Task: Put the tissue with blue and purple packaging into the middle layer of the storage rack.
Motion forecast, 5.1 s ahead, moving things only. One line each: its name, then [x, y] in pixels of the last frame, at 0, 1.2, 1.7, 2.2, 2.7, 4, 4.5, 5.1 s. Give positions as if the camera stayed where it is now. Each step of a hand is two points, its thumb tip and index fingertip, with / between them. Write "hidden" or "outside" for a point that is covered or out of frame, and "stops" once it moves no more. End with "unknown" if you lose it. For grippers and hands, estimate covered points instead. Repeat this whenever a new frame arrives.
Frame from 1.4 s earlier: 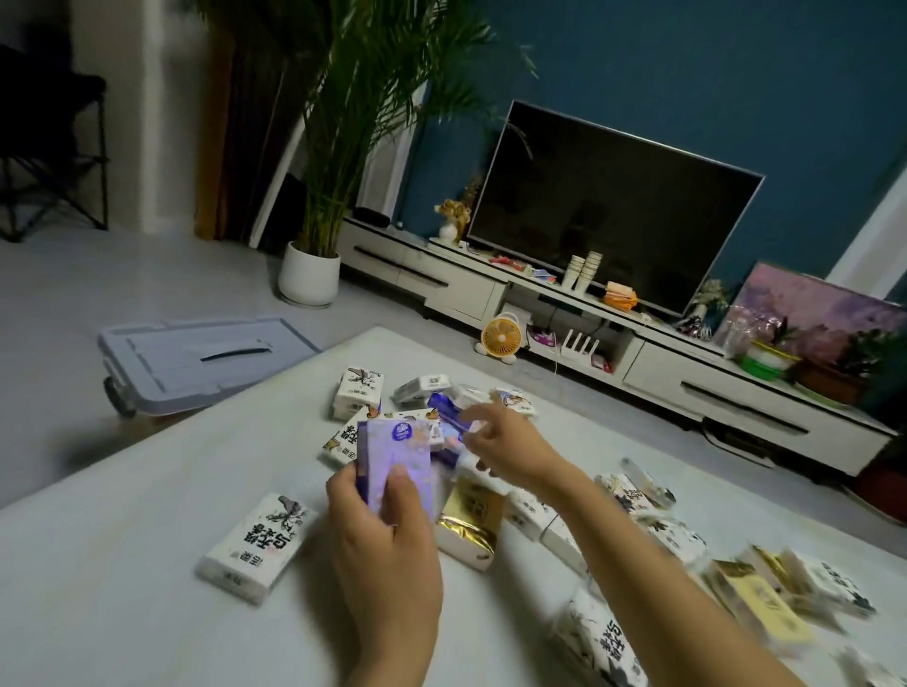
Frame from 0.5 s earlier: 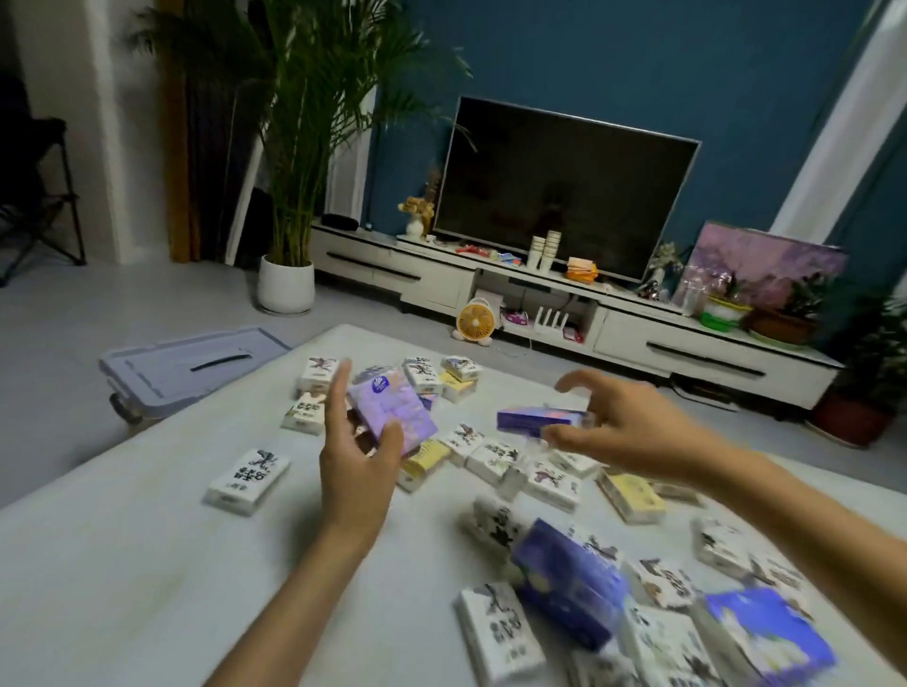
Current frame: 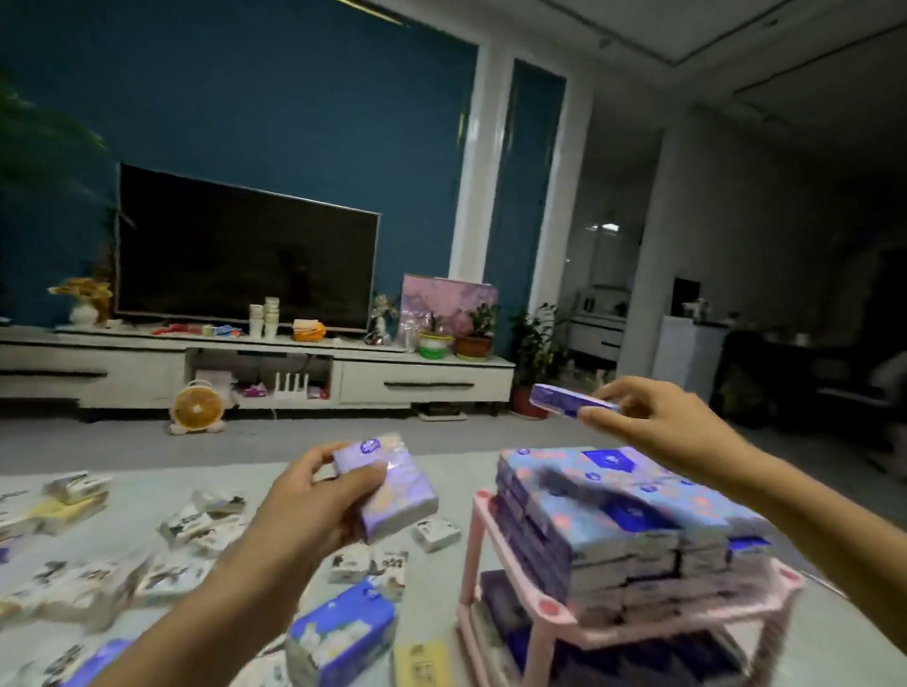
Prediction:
lavender floral tissue pack: [387, 486] [529, 460] [544, 455] [518, 430] [508, 411] [594, 460] stops
light blue floral tissue pack: [574, 402] [594, 451] [608, 437] [586, 444] [546, 453] stops
left hand: [381, 473]/[377, 454] [518, 442]/[502, 437] [585, 466]/[531, 416] [542, 439]/[507, 382] [527, 414]/[488, 363] [526, 422]/[545, 448] [544, 446]/[592, 481] [543, 447]/[587, 479]
right hand: [575, 414]/[585, 407] [594, 470]/[563, 419] [615, 460]/[572, 418] [589, 475]/[556, 421] [544, 474]/[518, 423] [630, 384]/[607, 392] [689, 446]/[655, 476] [705, 433]/[680, 461]

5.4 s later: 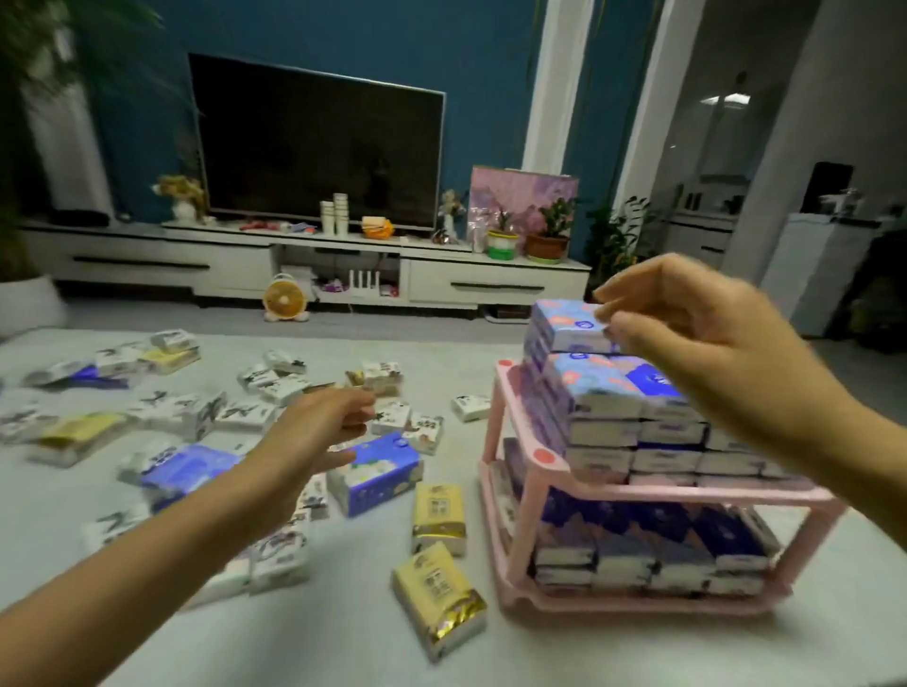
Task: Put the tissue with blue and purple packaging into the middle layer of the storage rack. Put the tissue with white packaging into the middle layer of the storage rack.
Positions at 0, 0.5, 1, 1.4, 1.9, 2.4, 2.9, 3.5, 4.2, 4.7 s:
white illustrated tissue pack: [281, 555] [278, 541] [278, 563] [416, 306] [493, 366] [505, 362] hidden hidden [518, 368] [518, 368]
white tissue pack with black lettering: [220, 581] [202, 564] [185, 592] [256, 429] [376, 424] [369, 430] [412, 367] [465, 356] [526, 406] hidden
left hand: [370, 394]/[387, 401] [239, 556]/[263, 522] [226, 611]/[248, 514] [327, 457]/[310, 356] [444, 461]/[425, 325] [434, 473]/[421, 332] [448, 413]/[441, 301] [496, 376]/[471, 231] [487, 418]/[505, 363] [253, 505]/[297, 474]
right hand: [601, 314]/[589, 302] [264, 574]/[264, 517] [275, 610]/[297, 525] [432, 291]/[430, 263] [504, 341]/[516, 329] [512, 384]/[491, 336] [448, 346]/[422, 348] [486, 360]/[455, 295] [523, 400]/[517, 369] [388, 410]/[379, 368]

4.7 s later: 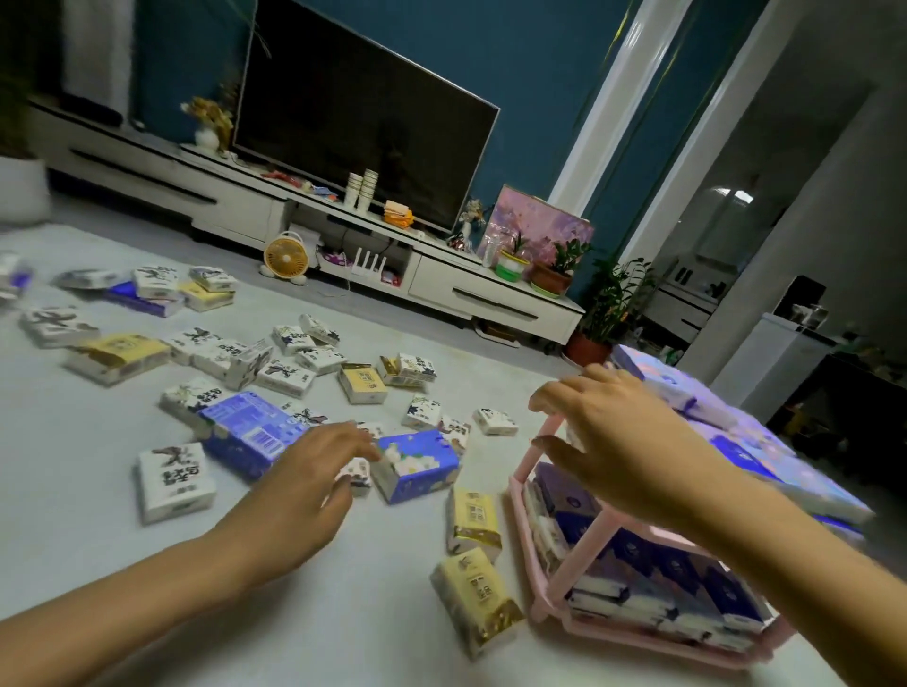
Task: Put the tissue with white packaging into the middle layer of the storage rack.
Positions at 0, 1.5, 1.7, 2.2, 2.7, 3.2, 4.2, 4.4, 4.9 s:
white tissue pack with orchid print: [354, 472] [274, 545] [266, 552] [640, 615] [602, 586] [521, 492] [845, 446] [859, 443] [845, 442]
white tissue pack with dark print: [367, 432] [348, 429] [367, 407] [880, 521] outside [902, 634] [842, 503] [837, 506] [794, 512]
pink plastic storage rack: [645, 552] [645, 552] [645, 552] [660, 543] [648, 541] [644, 532] [667, 530] stops
left hand: [348, 478]/[385, 457] [264, 490]/[289, 483] [282, 476]/[285, 485] [691, 526]/[668, 471] [653, 503]/[612, 511] [582, 434]/[549, 434] [860, 387]/[858, 404] [864, 398]/[892, 405] [853, 412]/[867, 394]
right hand: [517, 424]/[506, 382] [333, 441]/[359, 406] [339, 417]/[371, 362] [843, 568]/[855, 480] outside/[851, 564] outside/[856, 584] [872, 517]/[864, 496] [859, 511]/[849, 492] [811, 506]/[791, 461]

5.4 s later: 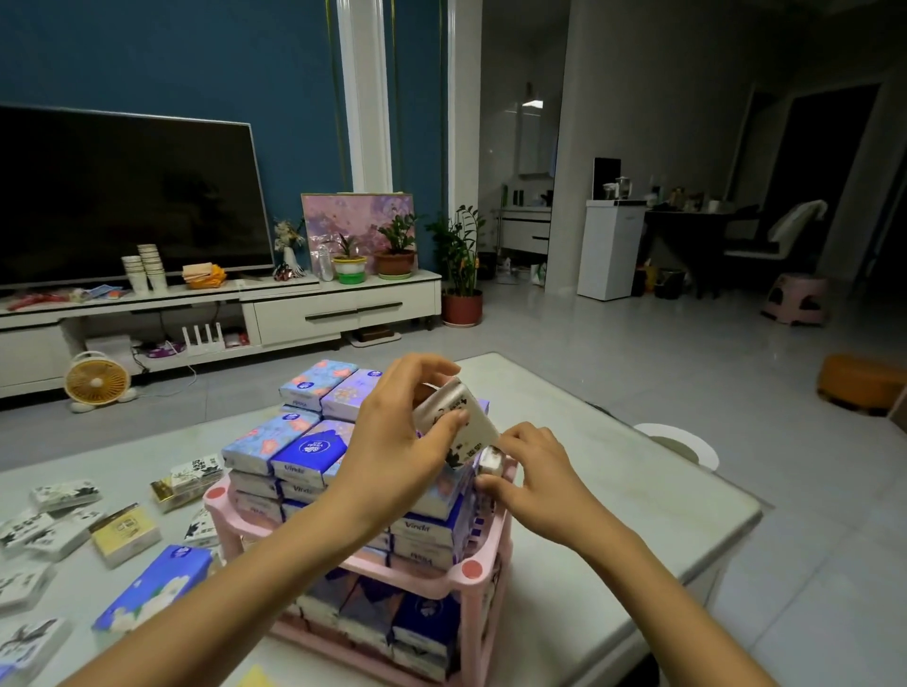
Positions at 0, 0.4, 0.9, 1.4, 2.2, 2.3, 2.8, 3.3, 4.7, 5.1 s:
white tissue pack with orchid print: [458, 422] [489, 435] [483, 484] [476, 499] [494, 479] [494, 479] hidden hidden hidden hidden
pink plastic storage rack: [366, 567] [366, 567] [366, 567] [366, 567] [365, 554] [374, 556] [398, 564] stops
left hand: [466, 405]/[461, 371] [490, 399]/[472, 361] [439, 408]/[448, 411] [341, 410]/[356, 410] [208, 438]/[263, 472] [209, 451]/[267, 480] [222, 381]/[238, 387] [277, 382]/[313, 410] outside outside
right hand: [469, 466]/[462, 428] [477, 472]/[477, 371] [465, 516]/[482, 457] [470, 521]/[475, 483] [503, 445]/[476, 444] [521, 443]/[466, 455] [447, 372]/[451, 345] [423, 402]/[435, 393] [107, 675]/[88, 684] outside

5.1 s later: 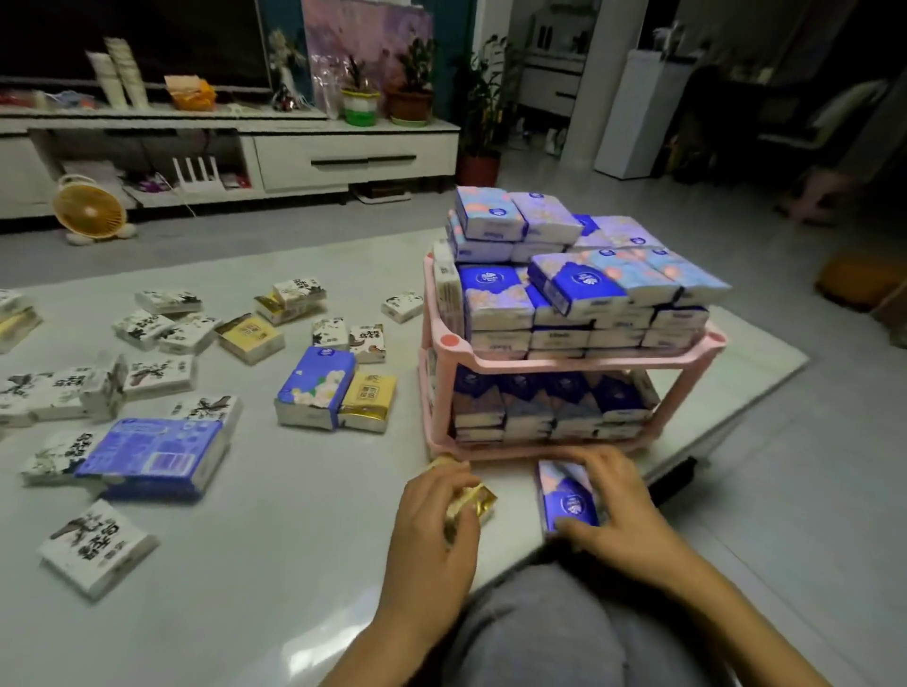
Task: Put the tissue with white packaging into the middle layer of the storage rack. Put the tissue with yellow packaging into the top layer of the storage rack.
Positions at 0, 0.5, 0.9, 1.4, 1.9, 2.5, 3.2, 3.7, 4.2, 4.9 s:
dark blue floral tissue pack: [568, 497] [612, 390] [521, 276] [526, 276] [515, 271] [499, 271] stops
left hand: [474, 501]/[487, 484] [609, 395]/[602, 309] [505, 240]/[500, 192] [615, 296]/[522, 219] [582, 258]/[513, 196] [464, 180]/[509, 225] [431, 177]/[431, 189] [88, 439]/[110, 423] outside outside
right hand: [556, 517]/[545, 451] [585, 452]/[576, 334] [674, 264]/[662, 208] [676, 262]/[675, 238] [694, 251]/[680, 237] [663, 185]/[640, 233] [622, 184]/[612, 155] [263, 423]/[247, 424] [89, 413]/[55, 416] outside

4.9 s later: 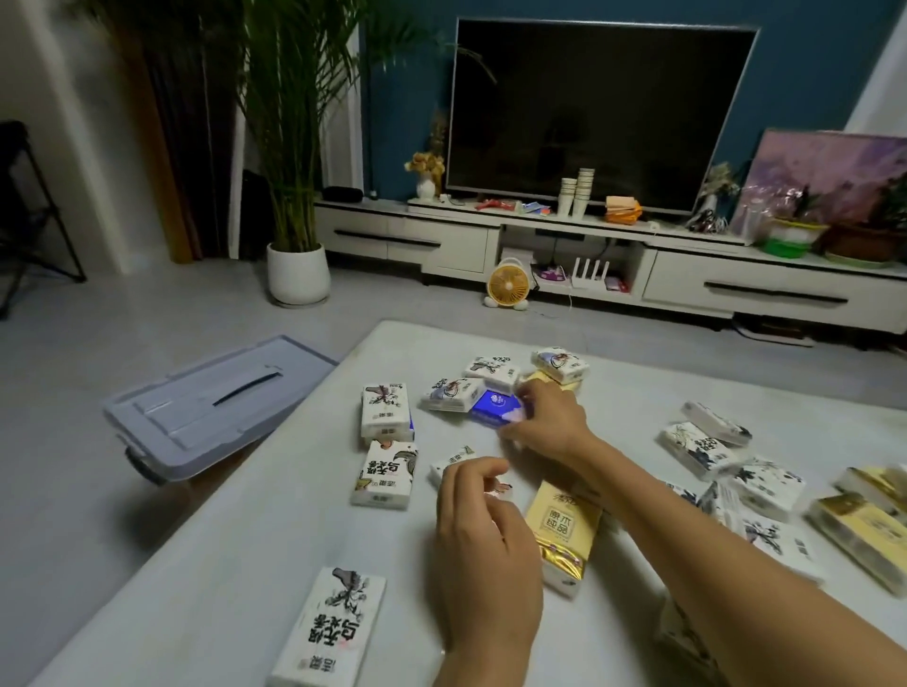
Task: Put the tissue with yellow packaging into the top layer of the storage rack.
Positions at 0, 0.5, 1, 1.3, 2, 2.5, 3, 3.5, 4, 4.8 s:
blue and purple tissue pack: [500, 409] [419, 456] [320, 468] [405, 461] hidden hidden hidden hidden hidden hidden
blue tissue pack with pink flowers: [405, 429] [451, 455] [510, 488] [554, 512] hidden hidden hidden hidden hidden hidden
left hand: [491, 495]/[523, 472] [406, 449]/[369, 431] [312, 448]/[257, 456] [403, 457]/[352, 434] unknown
right hand: [493, 430]/[511, 394] [454, 457]/[429, 413] [402, 434]/[413, 416] [546, 523]/[545, 465] unknown

